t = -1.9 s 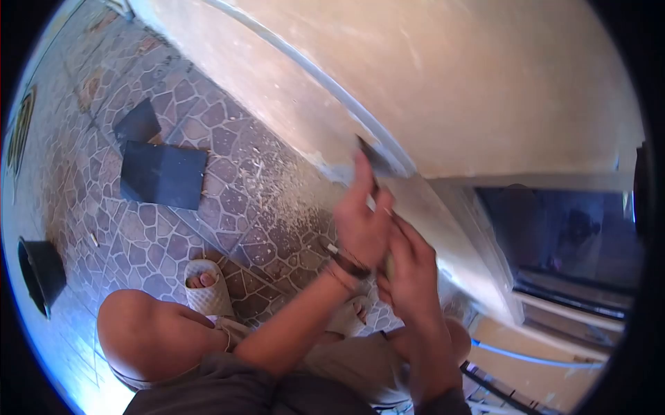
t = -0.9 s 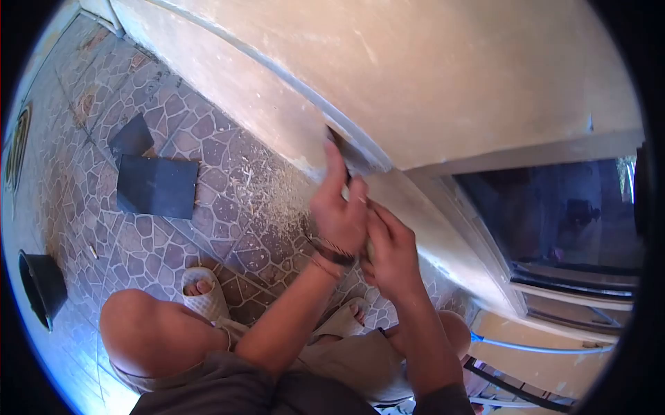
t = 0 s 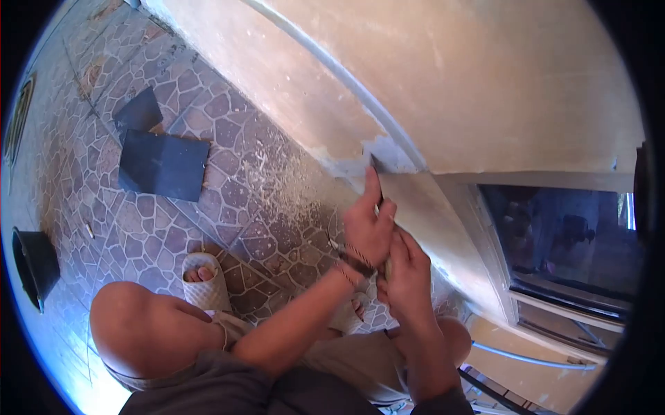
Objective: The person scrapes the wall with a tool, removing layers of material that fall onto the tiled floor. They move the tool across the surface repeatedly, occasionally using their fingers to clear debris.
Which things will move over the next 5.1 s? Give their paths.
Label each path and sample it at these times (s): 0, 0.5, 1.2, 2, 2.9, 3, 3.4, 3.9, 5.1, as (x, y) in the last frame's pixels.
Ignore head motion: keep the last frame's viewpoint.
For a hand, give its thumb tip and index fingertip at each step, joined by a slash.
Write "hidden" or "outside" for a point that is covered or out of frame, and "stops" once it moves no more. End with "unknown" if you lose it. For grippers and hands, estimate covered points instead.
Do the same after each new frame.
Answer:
metal scraper with pale handle: (380, 197) (370, 190) (374, 199) (364, 194) (345, 182) (357, 191) (358, 194) (341, 189) (329, 178)
left hand: (389, 206)/(369, 169) (378, 198)/(360, 164) (379, 204)/(360, 171) (371, 204)/(357, 169) (357, 188)/(341, 164) (361, 195)/(347, 166) (364, 195)/(346, 166) (349, 200)/(342, 177) (333, 183)/(331, 168)
right hand: (397, 235)/(383, 225) (385, 229)/(377, 220) (379, 231)/(374, 217) (377, 235)/(370, 226) (360, 209)/(353, 199) (366, 220)/(357, 211) (371, 218)/(363, 212) (343, 211)/(339, 206) (332, 198)/(329, 193)

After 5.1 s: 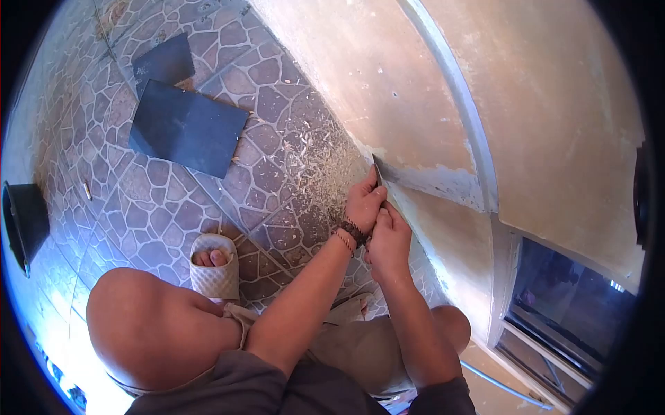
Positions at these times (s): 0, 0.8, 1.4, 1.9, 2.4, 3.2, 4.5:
metal scraper with pale handle: (379, 183) (366, 171) (363, 177) (361, 164) (424, 219) (455, 220) (466, 232)
left hand: (382, 189)/(380, 171) (370, 177)/(376, 166) (364, 178)/(372, 162) (367, 165)/(371, 147) (433, 225)/(420, 181) (461, 224)/(452, 175) (474, 237)/(472, 186)
right hand: (381, 207)/(375, 198) (370, 194)/(363, 188) (356, 196)/(359, 185) (362, 181)/(355, 174) (426, 257)/(427, 239) (453, 255)/(444, 237) (462, 270)/(452, 254)

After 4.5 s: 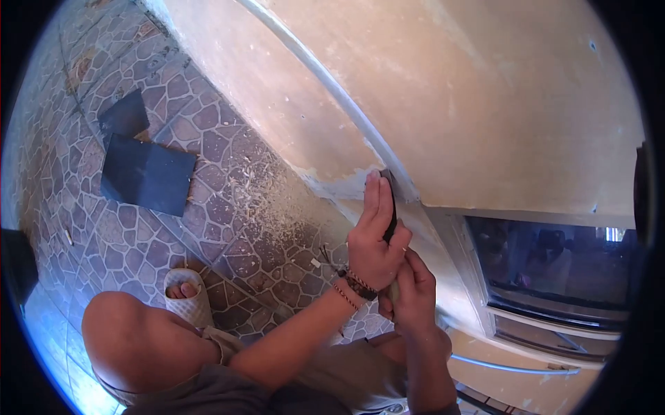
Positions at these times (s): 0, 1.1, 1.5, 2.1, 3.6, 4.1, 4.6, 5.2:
metal scraper with pale handle: (392, 223) (394, 231) (379, 219) (396, 261) (326, 210) (334, 198) (365, 226) (357, 223)
left hand: (399, 225)/(383, 178) (396, 220)/(376, 179) (385, 216)/(368, 172) (341, 115)/(300, 94) (321, 203)/(315, 191) (341, 190)/(339, 177) (378, 231)/(349, 198) (369, 230)/(342, 190)
right hand: (400, 261)/(388, 248) (402, 262)/(392, 249) (388, 254)/(378, 242) (405, 284)/(398, 267) (326, 247)/(334, 224) (335, 243)/(339, 209) (375, 270)/(374, 243) (364, 263)/(366, 238)

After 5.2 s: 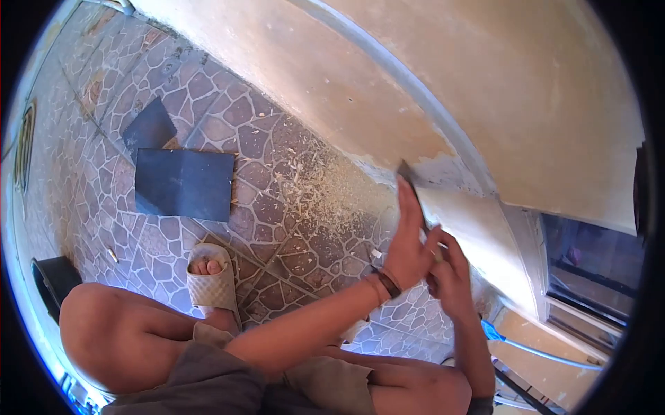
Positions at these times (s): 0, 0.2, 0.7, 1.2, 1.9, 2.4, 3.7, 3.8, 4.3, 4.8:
metal scraper with pale handle: (423, 218) (416, 230) (407, 227) (396, 213) (410, 228) (391, 209) (383, 204) (397, 214) (392, 210) (385, 208)
left hand: (437, 226)/(404, 181) (424, 241)/(411, 192) (417, 232)/(399, 187) (403, 215)/(386, 173) (410, 231)/(399, 192) (402, 220)/(381, 180) (390, 215)/(372, 174) (399, 223)/(384, 181) (395, 219)/(380, 178) (388, 221)/(374, 180)
right hand: (431, 263)/(432, 232) (419, 260)/(411, 243) (409, 258)/(402, 242) (406, 239)/(398, 224) (412, 257)/(406, 241) (402, 245)/(399, 230) (392, 234)/(389, 222) (400, 242)/(397, 230) (396, 238)/(392, 226) (390, 238)/(387, 227)

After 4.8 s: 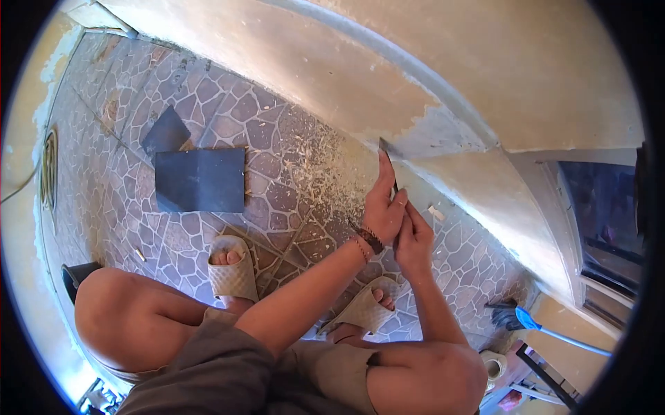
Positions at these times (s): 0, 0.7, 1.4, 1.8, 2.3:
metal scraper with pale handle: (395, 184) (368, 163) (409, 190) (397, 181) (370, 153)
left hand: (399, 197)/(379, 156) (377, 172)/(352, 136) (412, 199)/(392, 160) (406, 188)/(383, 155) (377, 155)/(379, 141)
right hand: (403, 215)/(400, 205) (382, 190)/(379, 177) (417, 221)/(413, 211) (411, 209)/(407, 200) (375, 175)/(376, 172)

